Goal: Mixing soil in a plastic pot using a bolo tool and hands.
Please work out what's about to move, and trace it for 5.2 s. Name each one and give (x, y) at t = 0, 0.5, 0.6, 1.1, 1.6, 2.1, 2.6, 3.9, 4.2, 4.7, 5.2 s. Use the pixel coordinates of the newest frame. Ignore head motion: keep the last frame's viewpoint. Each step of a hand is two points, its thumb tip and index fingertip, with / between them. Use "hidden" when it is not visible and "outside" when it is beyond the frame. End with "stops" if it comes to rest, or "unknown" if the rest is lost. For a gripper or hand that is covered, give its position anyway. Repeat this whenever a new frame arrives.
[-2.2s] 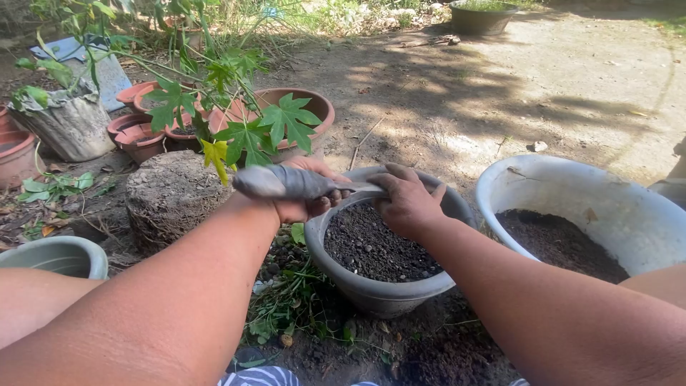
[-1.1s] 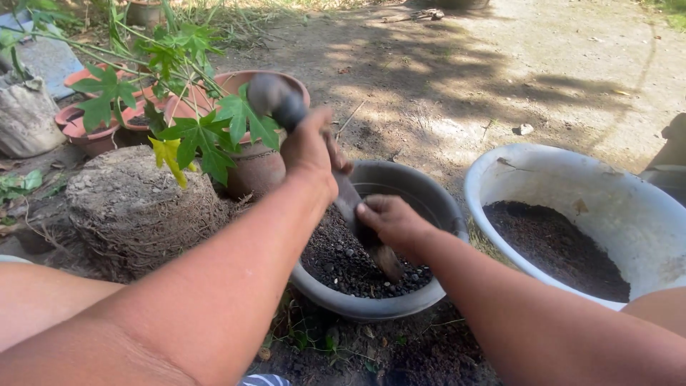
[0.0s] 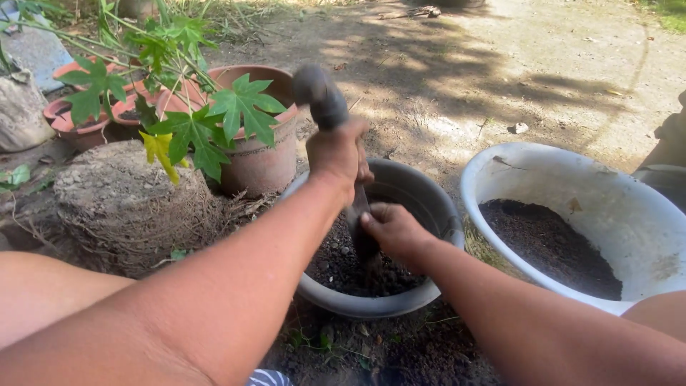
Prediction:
bolo knife with dark handle: (352, 184) (345, 204) (346, 191) (354, 206) (349, 142) (342, 163) (367, 178) (361, 162) (380, 195) (389, 154) (389, 144)
left hand: (366, 121)/(361, 132) (354, 142)/(348, 151) (350, 120)/(347, 133) (371, 146)/(364, 158) (377, 42)/(362, 70) (348, 80)/(340, 94) (384, 118)/(378, 129) (380, 93)/(374, 108) (406, 141)/(396, 151) (416, 88)/(401, 104) (430, 84)/(405, 93)
right hand: (362, 217)/(356, 224) (353, 232)/(349, 243) (353, 215)/(346, 228) (361, 231)/(361, 231) (355, 174)/(353, 179) (351, 190)/(351, 197) (373, 208)/(372, 219) (365, 190)/(371, 203) (378, 215)/(388, 221) (389, 178)/(399, 205) (386, 176)/(389, 196)

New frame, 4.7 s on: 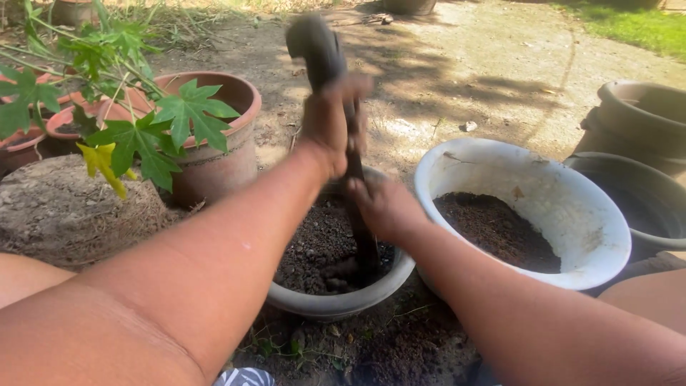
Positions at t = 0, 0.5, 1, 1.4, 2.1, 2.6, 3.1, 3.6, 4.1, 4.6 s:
bolo knife with dark handle: (349, 152) (348, 143) (336, 142) (339, 204) (314, 186) (337, 208) (331, 166) (340, 136) (354, 127) (351, 133)
left hand: (372, 87)/(358, 103) (385, 83)/(361, 91) (358, 54)/(348, 70) (359, 150)/(352, 159) (324, 128)/(318, 141) (351, 157)/(345, 168) (345, 92)/(341, 99) (357, 48)/(351, 60) (379, 47)/(370, 56) (380, 55)/(363, 69)
right hand: (351, 177)/(363, 203) (348, 174)/(352, 195) (337, 161)/(343, 180) (336, 222)/(344, 224) (317, 209)/(326, 213) (341, 226)/(352, 219) (343, 183)/(345, 188) (345, 157)/(346, 169) (359, 155)/(358, 164) (361, 160)/(357, 171)

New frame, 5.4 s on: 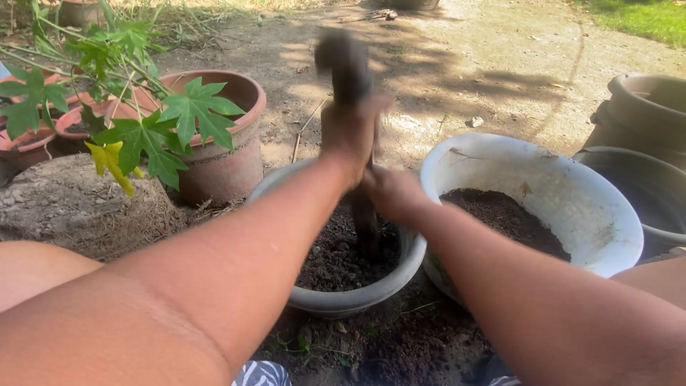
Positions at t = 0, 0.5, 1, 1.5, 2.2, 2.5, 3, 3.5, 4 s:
bolo knife with dark handle: (361, 163) (333, 132) (314, 180) (308, 181) (312, 157) (308, 136) (288, 134) (296, 175) (289, 187)
left hand: (391, 101)/(378, 114) (352, 38)/(338, 51) (329, 126)/(322, 143) (309, 145)/(307, 158) (312, 96)/(305, 110) (314, 56)/(304, 82) (282, 49)/(273, 63) (299, 114)/(291, 125) (297, 133)/(289, 135)
right hand: (359, 173)/(363, 180) (338, 130)/(344, 160) (324, 192)/(328, 194) (327, 190)/(327, 193) (324, 174)/(327, 180) (316, 148)/(319, 157) (298, 142)/(296, 153) (305, 189)/(301, 192) (297, 203)/(293, 221)

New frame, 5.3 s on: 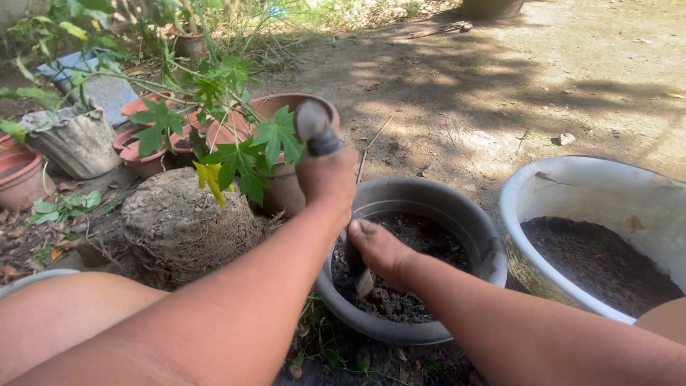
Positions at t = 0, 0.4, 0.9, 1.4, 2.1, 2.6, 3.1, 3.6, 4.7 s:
bolo knife with dark handle: (343, 212) (347, 210) (364, 220) (347, 211) (354, 235) (341, 212) (337, 206) (330, 174) (335, 199)
left hand: (351, 152)/(340, 149) (348, 149)/(333, 146) (374, 153)/(357, 153) (350, 145)/(337, 146) (372, 189)/(364, 194) (357, 139)/(352, 150) (354, 145)/(350, 155) (337, 71)/(324, 94) (348, 134)/(342, 143)
right hand: (348, 222)/(337, 237) (350, 218)/(345, 238) (365, 229)/(358, 231) (357, 215)/(352, 234) (355, 244)/(347, 253) (343, 218)/(338, 225) (339, 208)/(332, 214) (337, 174)/(333, 194) (344, 208)/(338, 220)

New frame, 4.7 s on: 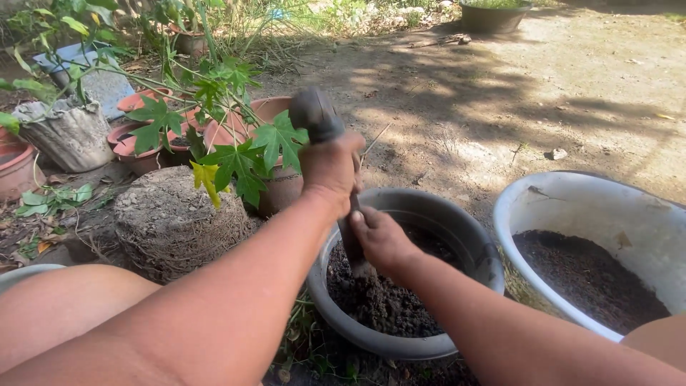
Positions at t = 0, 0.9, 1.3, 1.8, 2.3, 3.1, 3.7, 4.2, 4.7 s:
bolo knife with dark handle: (344, 204) (333, 177) (337, 178) (333, 194) (352, 202) (359, 175) (367, 190) (385, 219) (380, 194)
left hand: (361, 140)/(354, 149) (348, 88)/(344, 105) (347, 92)/(343, 101) (345, 119)/(337, 123) (378, 151)/(372, 157) (384, 99)/(375, 110) (396, 129)/(387, 134) (402, 168)/(394, 176) (398, 134)/(392, 147)
right hand: (352, 213)/(345, 224) (341, 188)/(334, 198) (346, 180)/(339, 200) (338, 205)/(332, 216) (354, 214)/(353, 217) (363, 167)/(365, 177) (374, 184)/(376, 188) (391, 215)/(390, 221) (382, 194)/(385, 203)

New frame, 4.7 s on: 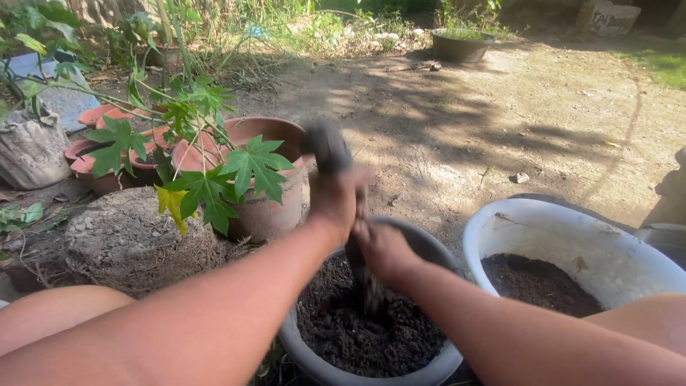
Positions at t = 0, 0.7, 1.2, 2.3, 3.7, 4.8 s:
bolo knife with dark handle: (352, 229) (317, 220) (308, 189) (301, 180) (310, 226) (346, 162)
left hand: (369, 171)/(363, 183) (336, 165)/(329, 181) (328, 106)/(323, 115) (323, 100)/(316, 108) (334, 167)/(330, 174) (350, 74)/(341, 96)
right hand: (355, 228)/(358, 235) (323, 221)/(329, 220) (314, 179)/(313, 206) (308, 173)/(302, 187) (313, 231)/(308, 235) (348, 170)/(353, 181)

